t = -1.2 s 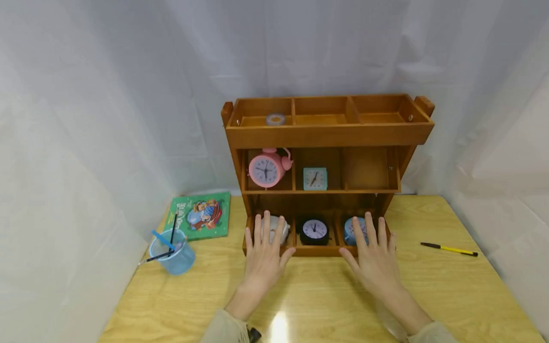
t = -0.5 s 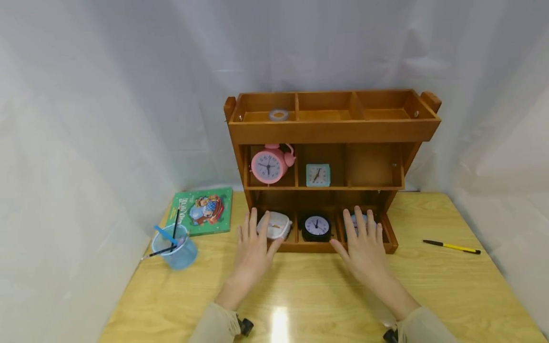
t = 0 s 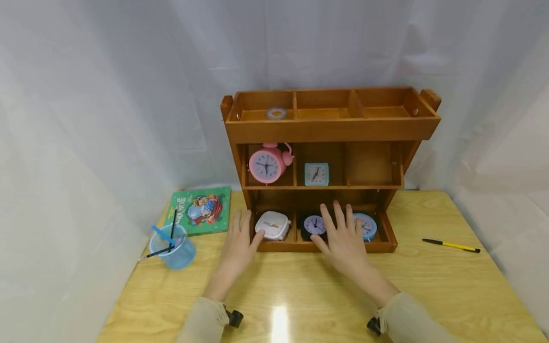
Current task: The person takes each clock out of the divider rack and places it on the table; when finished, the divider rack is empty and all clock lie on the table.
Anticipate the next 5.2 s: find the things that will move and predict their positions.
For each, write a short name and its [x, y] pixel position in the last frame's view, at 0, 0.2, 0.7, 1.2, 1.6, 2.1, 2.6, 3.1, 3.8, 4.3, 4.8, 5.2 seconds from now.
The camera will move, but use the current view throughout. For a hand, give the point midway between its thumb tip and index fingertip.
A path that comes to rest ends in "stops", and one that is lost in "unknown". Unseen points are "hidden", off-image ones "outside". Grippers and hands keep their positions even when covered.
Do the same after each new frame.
right hand: [308, 218] [291, 217] [263, 219] [261, 221] [260, 220] [260, 220] [258, 220] [256, 214] [258, 212] [263, 212] [265, 212] [272, 205]

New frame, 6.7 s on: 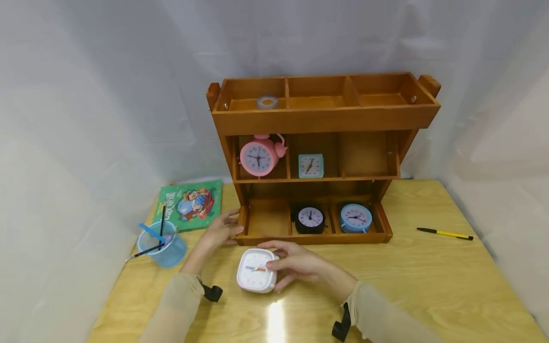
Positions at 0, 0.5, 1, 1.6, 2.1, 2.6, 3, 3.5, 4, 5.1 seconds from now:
right hand: [256, 254] [251, 260] [252, 262] [255, 261] [274, 238] [293, 210] stops

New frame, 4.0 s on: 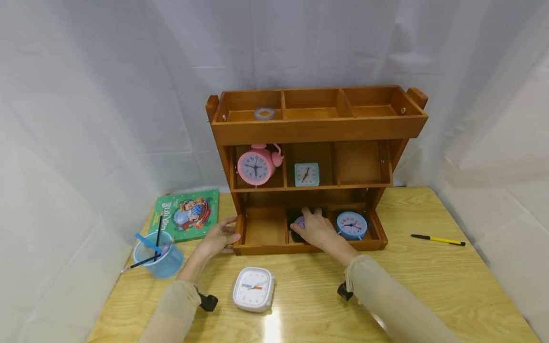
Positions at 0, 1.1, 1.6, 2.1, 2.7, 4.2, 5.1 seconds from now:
black twin-bell alarm clock: [304, 228] [303, 227] [302, 227] [302, 227] [304, 223] [305, 236] [307, 289]
right hand: [290, 216] [293, 215] [292, 212] [294, 213] [298, 209] [305, 221] [301, 270]

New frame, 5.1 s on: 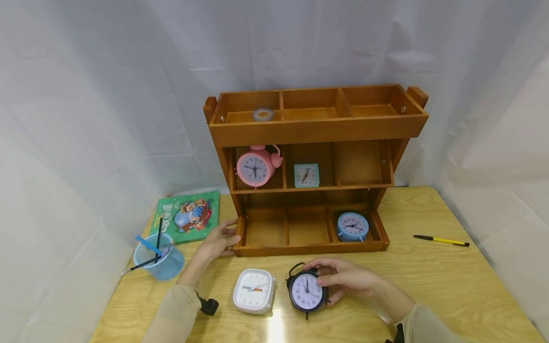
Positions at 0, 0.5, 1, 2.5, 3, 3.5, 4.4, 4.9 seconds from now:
right hand: [302, 271] [302, 273] [302, 271] [313, 247] [327, 221] [330, 216] stops

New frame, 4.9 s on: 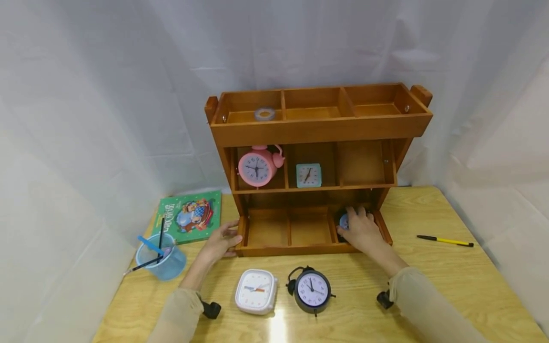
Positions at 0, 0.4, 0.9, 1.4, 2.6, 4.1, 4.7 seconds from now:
right hand: [334, 216] [335, 218] [335, 220] [333, 217] [336, 215] [345, 211] [343, 211]

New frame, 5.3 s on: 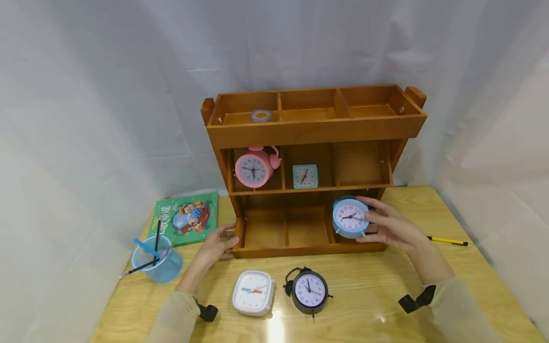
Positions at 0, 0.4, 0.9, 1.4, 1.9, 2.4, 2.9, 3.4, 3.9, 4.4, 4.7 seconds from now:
blue twin-bell alarm clock: [351, 217] [357, 234] [357, 270] [357, 283] stops
right hand: [350, 206] [355, 221] [354, 256] [352, 267] [350, 270] [351, 270] [352, 272] [352, 263] [324, 222] [290, 175] [285, 167]

